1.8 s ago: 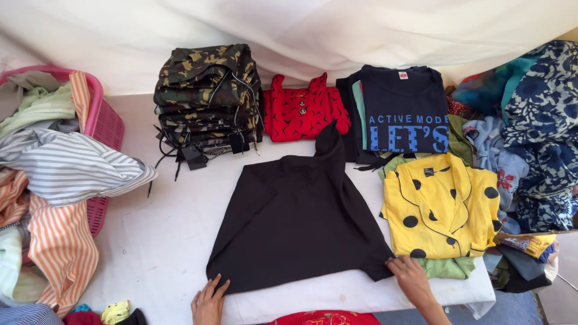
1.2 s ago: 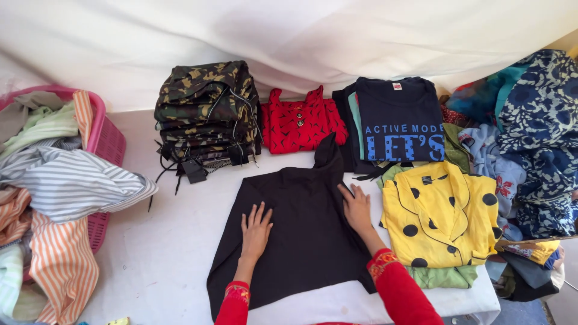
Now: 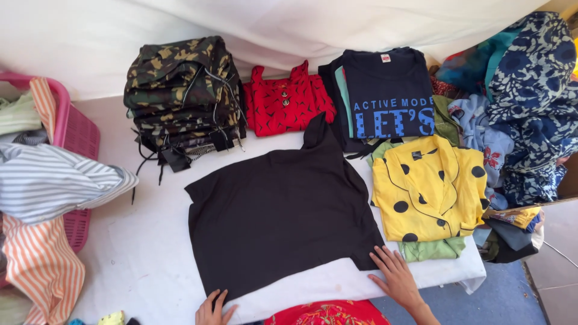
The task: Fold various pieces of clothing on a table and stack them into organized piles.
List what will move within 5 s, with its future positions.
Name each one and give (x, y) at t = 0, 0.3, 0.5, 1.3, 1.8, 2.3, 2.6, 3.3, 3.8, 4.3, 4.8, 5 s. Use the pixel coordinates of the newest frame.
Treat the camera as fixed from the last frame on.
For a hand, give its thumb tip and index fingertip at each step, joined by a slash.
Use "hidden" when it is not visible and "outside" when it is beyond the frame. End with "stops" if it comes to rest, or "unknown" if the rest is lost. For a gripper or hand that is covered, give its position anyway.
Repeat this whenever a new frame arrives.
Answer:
black butterfly-print T-shirt: (284, 217) (282, 206) (280, 203) (280, 204) (278, 205) (279, 203) stops
left hand: (233, 302)/(223, 287) (215, 285)/(212, 280) (206, 259)/(193, 250) (210, 267)/(195, 263) (246, 260)/(229, 247) (248, 259)/(230, 246) (251, 259)/(234, 247) (213, 268)/(198, 266) (205, 251)/(196, 248) (202, 190)/(194, 175) (185, 183)/(184, 179) (186, 191)/(186, 187)
right hand: (370, 274)/(371, 252) (375, 241)/(375, 237) (369, 202)/(371, 201) (358, 207)/(379, 189) (370, 211)/(374, 212) (394, 208)/(398, 201) (345, 233)/(345, 218) (363, 217)/(365, 203) (367, 200)/(364, 194) (325, 134)/(312, 123) (336, 121)/(335, 116) (346, 131)/(345, 125)

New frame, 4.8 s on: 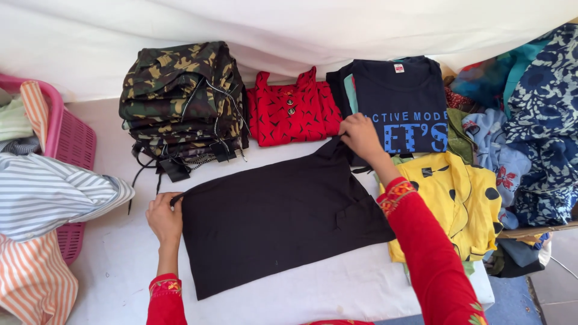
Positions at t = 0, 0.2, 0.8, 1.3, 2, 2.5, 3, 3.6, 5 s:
black butterfly-print T-shirt: (280, 218) (282, 224) (286, 235) (287, 231) (284, 230) (285, 236) stops
left hand: (180, 198)/(180, 195) (181, 209)/(182, 205) (183, 259)/(182, 247) (224, 235)/(208, 220) (192, 224)/(184, 216) (201, 242)/(197, 236) (221, 267)/(218, 261) (222, 266)/(218, 260) (173, 289)/(167, 287)
right hand: (343, 139)/(342, 133) (354, 151)/(354, 146) (371, 189)/(370, 184) (372, 156)/(379, 150) (345, 177)/(343, 167) (341, 194)/(345, 191) (347, 193)/(350, 193) (406, 212)/(408, 211) (306, 257)/(312, 231)

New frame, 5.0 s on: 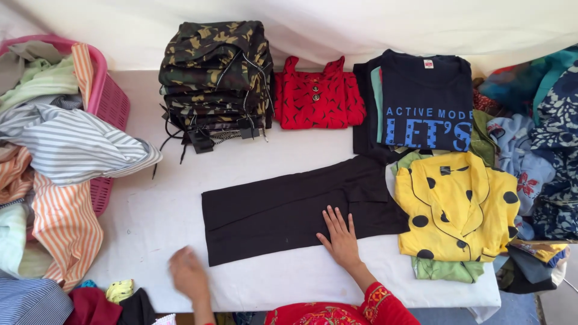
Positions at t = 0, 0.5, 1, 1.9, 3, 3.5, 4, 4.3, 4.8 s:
black butterfly-print T-shirt: (303, 210) (307, 208) (318, 204) (318, 206) (358, 193) (350, 195) (353, 193) (352, 197) (347, 198)
left hand: (191, 250)/(185, 248) (234, 224)/(224, 224) (265, 234)/(246, 215) (247, 238)/(230, 234) (351, 264)/(350, 235) (287, 260)/(284, 245) (328, 229)/(322, 209) (346, 215)/(338, 195) (333, 189)/(329, 172)
right hand: (317, 234)/(325, 210) (318, 234)/(326, 211) (317, 235)/(325, 211) (235, 219)/(243, 192) (379, 169)/(380, 156) (378, 196)/(388, 186) (366, 191)/(378, 174) (349, 190)/(359, 170) (355, 180)/(367, 161)

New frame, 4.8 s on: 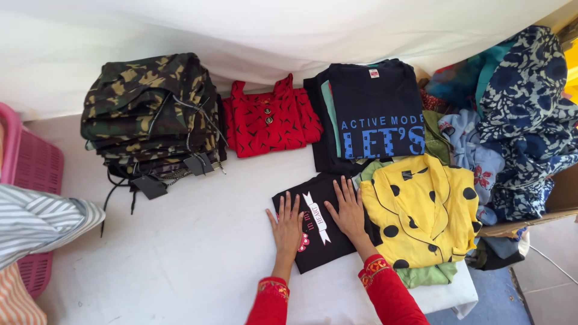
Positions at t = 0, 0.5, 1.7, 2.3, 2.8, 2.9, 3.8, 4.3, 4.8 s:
black butterfly-print T-shirt: (321, 220) (323, 218) (296, 237) (299, 236) (298, 234) (299, 238) (371, 244) (371, 238) (395, 121)
left hand: (304, 213)/(298, 196) (305, 214)/(296, 196) (255, 225)/(247, 221) (299, 223)/(288, 204) (286, 240)/(272, 219) (279, 255)/(264, 235) (410, 287)/(399, 264) (361, 266)/(350, 255) (372, 155)/(352, 127)
right hand: (326, 202)/(336, 179) (327, 200)/(340, 176) (314, 248)/(323, 225) (308, 226)/(315, 204) (316, 234)/(327, 211) (320, 247)/(331, 223) (373, 237)/(364, 228) (393, 213)/(380, 200) (411, 141)/(397, 128)

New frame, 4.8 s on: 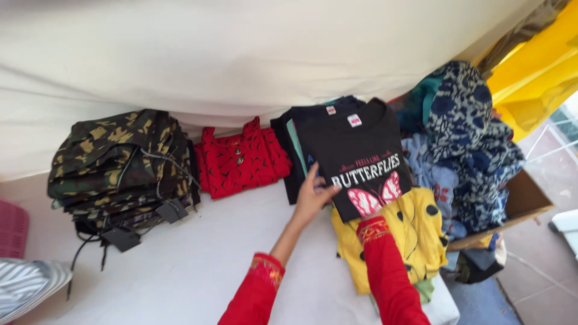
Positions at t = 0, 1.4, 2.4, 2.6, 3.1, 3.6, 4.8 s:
black butterfly-print T-shirt: (354, 158) (342, 151) stops
navy floral-print garment: (471, 144) (471, 144) (471, 144) (471, 144) (471, 144) (471, 144) (477, 129)
left hand: (336, 194)/(315, 166) (289, 257)/(283, 240) outside/(268, 315) outside/(265, 313) (272, 305)/(261, 287) (280, 305)/(267, 291) (287, 307)/(273, 293)
right hand: (374, 174)/(360, 162) (283, 230)/(294, 207) outside/(261, 315) outside/(260, 315) (334, 298)/(335, 281) (451, 223)/(449, 216) (495, 195)/(502, 201)

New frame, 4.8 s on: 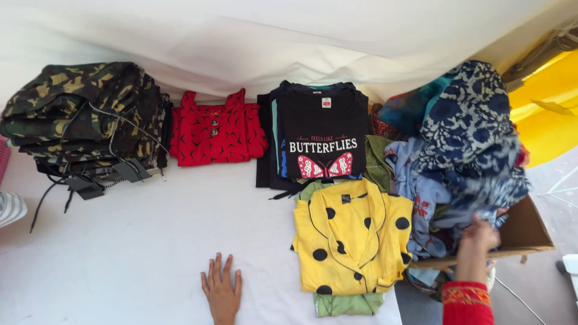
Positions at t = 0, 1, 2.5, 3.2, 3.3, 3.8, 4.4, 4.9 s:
light blue T-shirt with pink print: (422, 194) (167, 293) (184, 254) outside (212, 319) (190, 209) (203, 259) (195, 266)
navy floral-print garment: (474, 140) (443, 170) stops
left hand: (238, 271)/(228, 256) (203, 318)/(193, 302) (186, 312)/(174, 287) (138, 308)/(138, 291) (136, 304)/(134, 289) outside outside (83, 289)/(88, 279)
right hand: (478, 213)/(483, 220) outside/(214, 315) outside/(197, 303) outside (307, 319)/(292, 289) (334, 216)/(332, 204) (304, 306)/(291, 294) (275, 233)/(276, 225)

